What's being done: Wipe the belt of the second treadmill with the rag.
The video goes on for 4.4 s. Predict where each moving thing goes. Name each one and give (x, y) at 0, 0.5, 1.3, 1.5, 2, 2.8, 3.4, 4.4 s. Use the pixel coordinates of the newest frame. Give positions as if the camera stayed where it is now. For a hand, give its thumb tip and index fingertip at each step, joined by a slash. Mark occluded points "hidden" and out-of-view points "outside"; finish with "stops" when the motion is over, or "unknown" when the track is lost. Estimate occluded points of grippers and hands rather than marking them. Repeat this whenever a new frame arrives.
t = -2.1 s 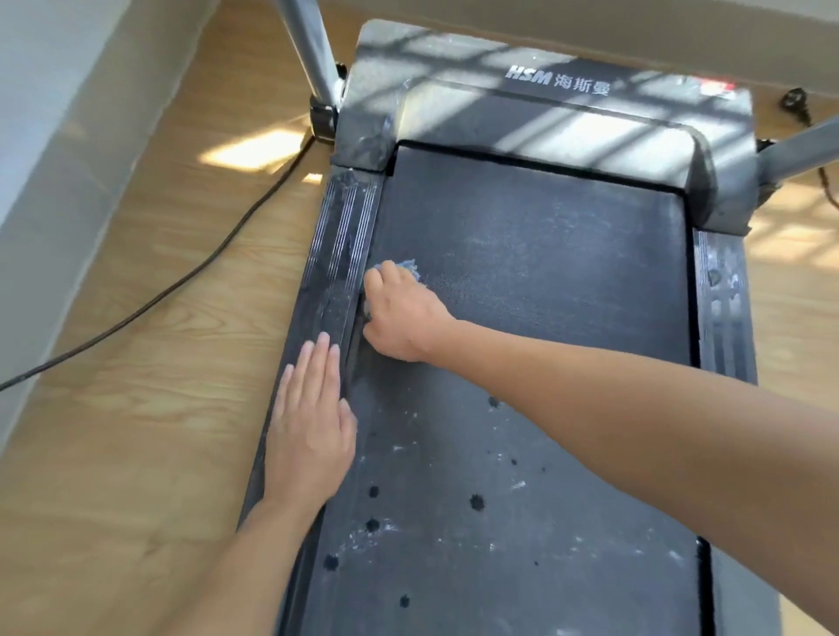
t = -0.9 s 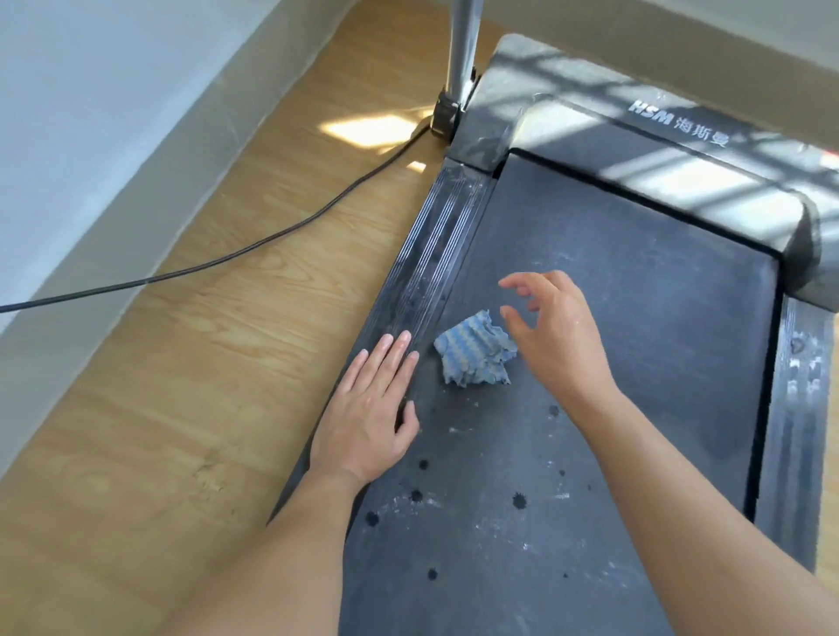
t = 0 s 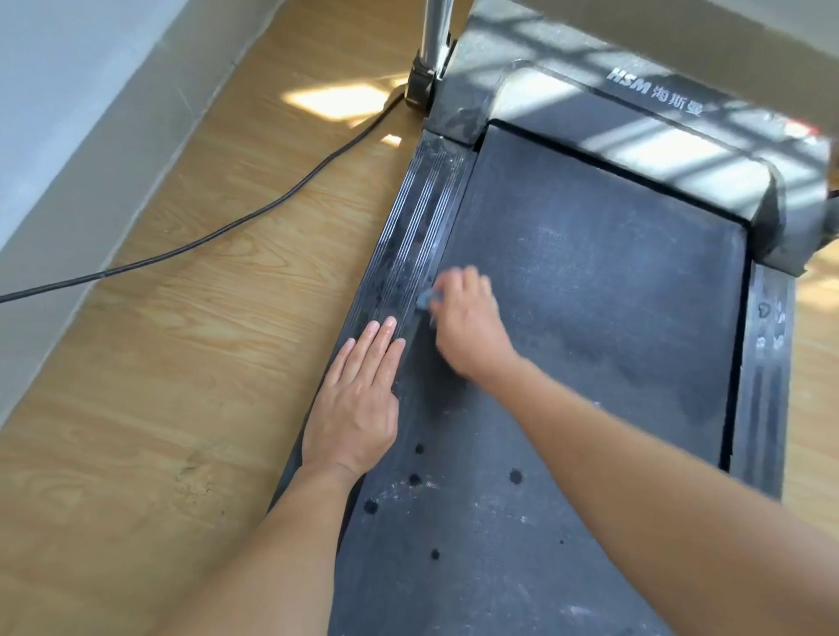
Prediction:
small blue striped rag: (433, 300) (417, 404) (498, 278) (482, 355) (544, 284) (560, 280) (576, 341) (608, 384)
left hand: (379, 386)/(391, 335) (369, 387)/(380, 342) (373, 387)/(381, 344) (369, 388)/(377, 343) (398, 392)/(378, 348) (408, 394)/(385, 345) stops
right hand: (445, 300)/(444, 290) (434, 411)/(425, 401) (511, 284)/(507, 275) (495, 363)/(491, 359) (563, 291)/(556, 278) (578, 287)/(575, 275) (581, 346)/(582, 338) (621, 403)/(615, 390)

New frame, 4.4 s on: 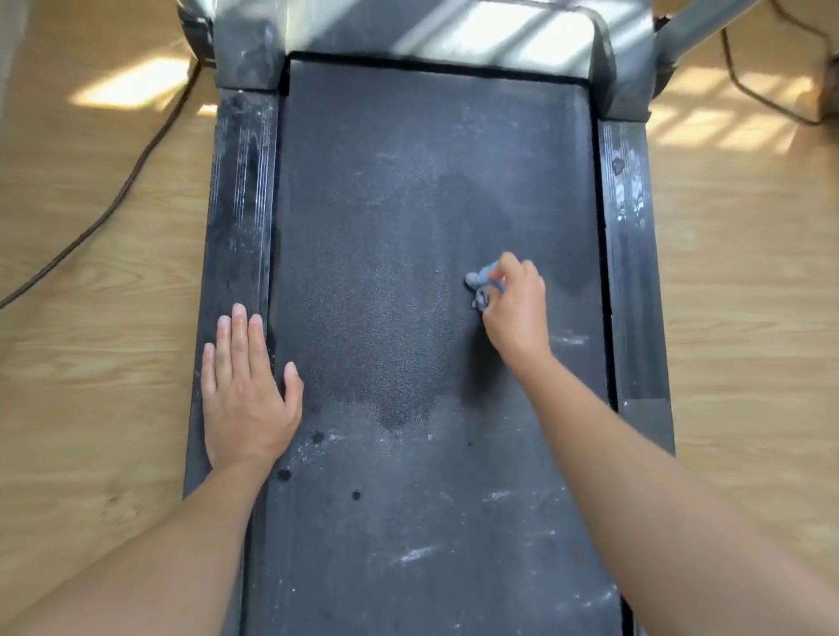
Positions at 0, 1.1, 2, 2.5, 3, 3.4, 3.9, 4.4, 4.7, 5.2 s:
small blue striped rag: (484, 286) (549, 403) (562, 259) (558, 416) (629, 373) (637, 367) (686, 351) (654, 344) (688, 462) (562, 507)
left hand: (282, 361)/(242, 315) (286, 359)/(249, 313) (289, 363)/(255, 317) (288, 364)/(251, 317) (467, 248)/(507, 130) (726, 301)/(592, 293) (646, 348)/(647, 295) (537, 309)/(657, 286) unknown
right hand: (501, 299)/(490, 289) (567, 397)/(562, 398) (574, 266)/(571, 255) (576, 415)/(561, 407) (668, 324)/(629, 306) (689, 319)/(611, 281) (735, 308)/(641, 273) (746, 328)/(687, 303) (789, 562)/(695, 485) (613, 521)/(537, 493)

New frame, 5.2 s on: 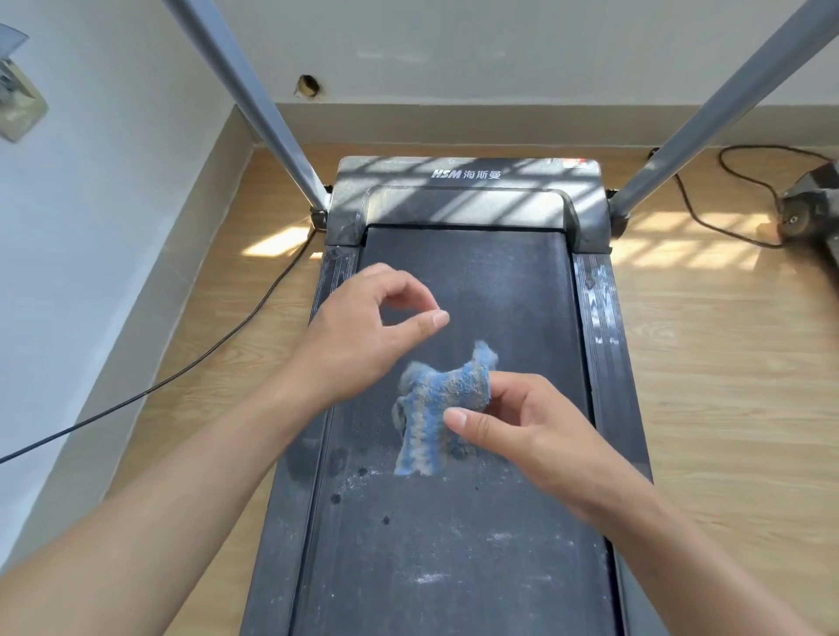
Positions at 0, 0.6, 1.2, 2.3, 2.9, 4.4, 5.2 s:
small blue striped rag: (440, 407) (457, 404) (562, 301) (364, 303) (558, 333) (390, 329) (533, 368)
left hand: (446, 314)/(436, 314) (448, 394)/(457, 390) (352, 396)/(327, 365) stops
right hand: (455, 408)/(435, 405) (477, 405)/(497, 382) (558, 312)/(568, 314) (361, 308)/(373, 283) (548, 341)/(570, 322) (357, 346)/(369, 316) (498, 374)/(517, 347)

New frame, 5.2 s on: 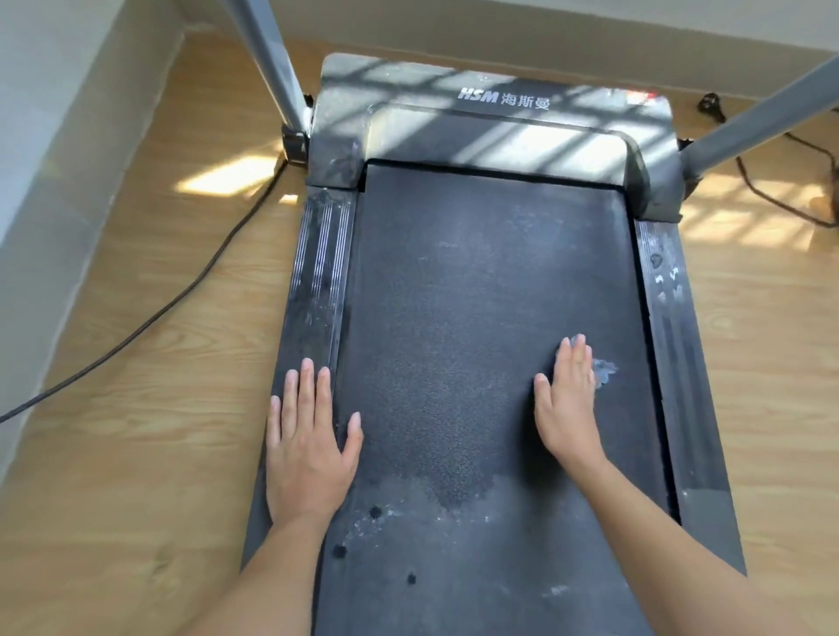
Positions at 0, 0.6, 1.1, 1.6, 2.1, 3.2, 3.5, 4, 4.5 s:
small blue striped rag: (593, 372) (474, 367) (534, 373) (467, 379) (544, 383) (512, 404) (378, 412) (632, 462) (635, 464)
left hand: (348, 412)/(311, 368) (326, 416)/(302, 377) (328, 413)/(310, 372) (300, 430)/(304, 381) (306, 428)/(309, 377) (302, 427)/(307, 378) (290, 430)/(301, 380) (286, 437)/(300, 384) (381, 592)/(297, 503)
right hand: (544, 377)/(568, 343) (465, 397)/(462, 351) (493, 394)/(513, 350) (458, 411)/(456, 365) (505, 396)/(524, 355) (469, 426)/(488, 382) (374, 470)/(354, 423) (612, 548)/(622, 457) (624, 549)/(628, 461)

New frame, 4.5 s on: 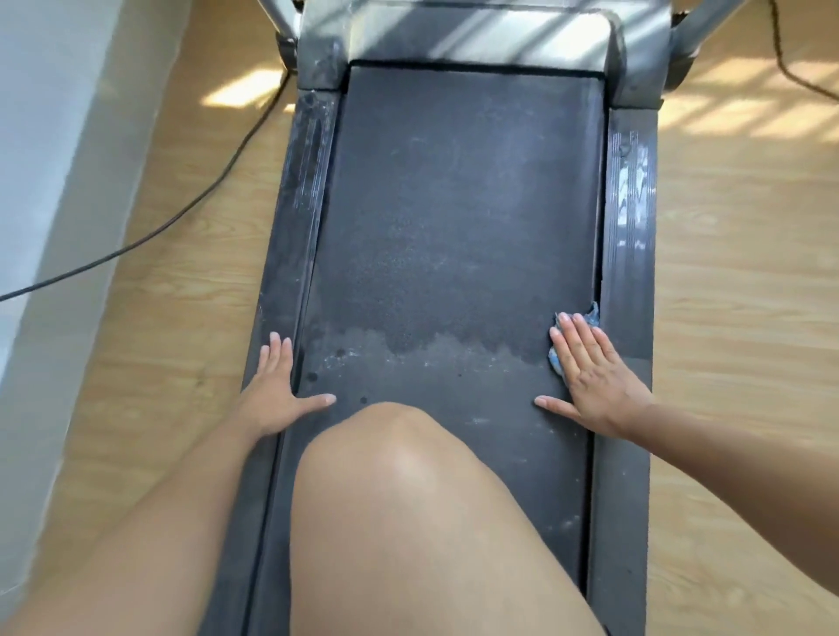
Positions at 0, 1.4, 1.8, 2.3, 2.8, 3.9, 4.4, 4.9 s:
small blue striped rag: (574, 337) (571, 328) (431, 364) (349, 403) (344, 395) (310, 349) (320, 328) (345, 410)
left hand: (336, 397)/(283, 336) (299, 434)/(271, 390) (296, 454)/(272, 410) (294, 451)/(271, 409) (297, 453)/(271, 411) (286, 447)/(271, 409) (279, 448)/(269, 407) (277, 446)/(268, 408)
right hand: (539, 392)/(562, 330) (563, 356)/(560, 347) (438, 367)/(427, 367) (369, 357)/(367, 337) (319, 426)/(349, 363) (284, 411)/(311, 340) (301, 370)/(326, 311) (336, 458)/(351, 391)

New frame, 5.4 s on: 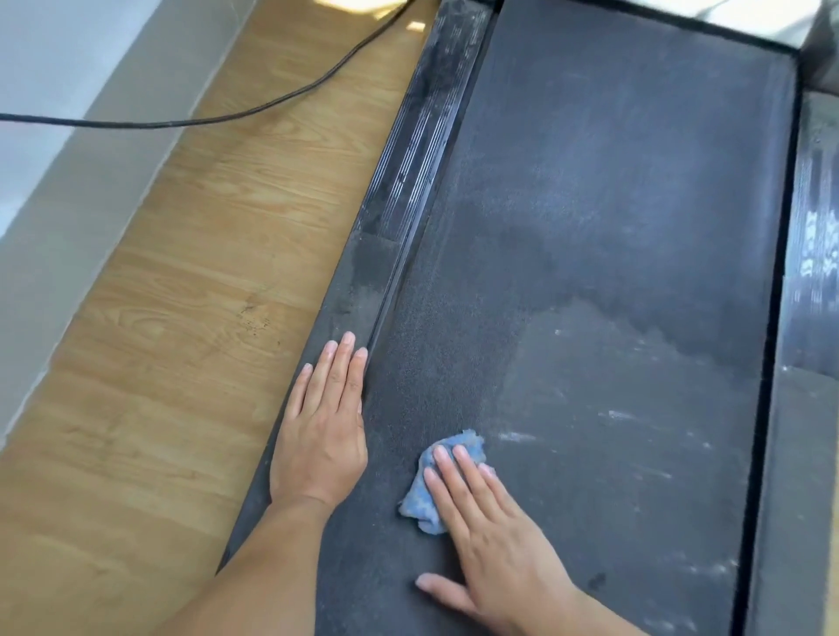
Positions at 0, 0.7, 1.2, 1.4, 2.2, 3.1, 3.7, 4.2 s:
small blue striped rag: (440, 480) (497, 482) (554, 360) (535, 470) (582, 434) (669, 318) (683, 411) (710, 488)
right hand: (420, 584)/(438, 477) (471, 577)/(491, 475) (495, 430)/(550, 352) (492, 554)/(528, 463) (536, 492)/(575, 415) (597, 336)/(664, 297) (613, 435)/(676, 382) (636, 540)/(701, 471)

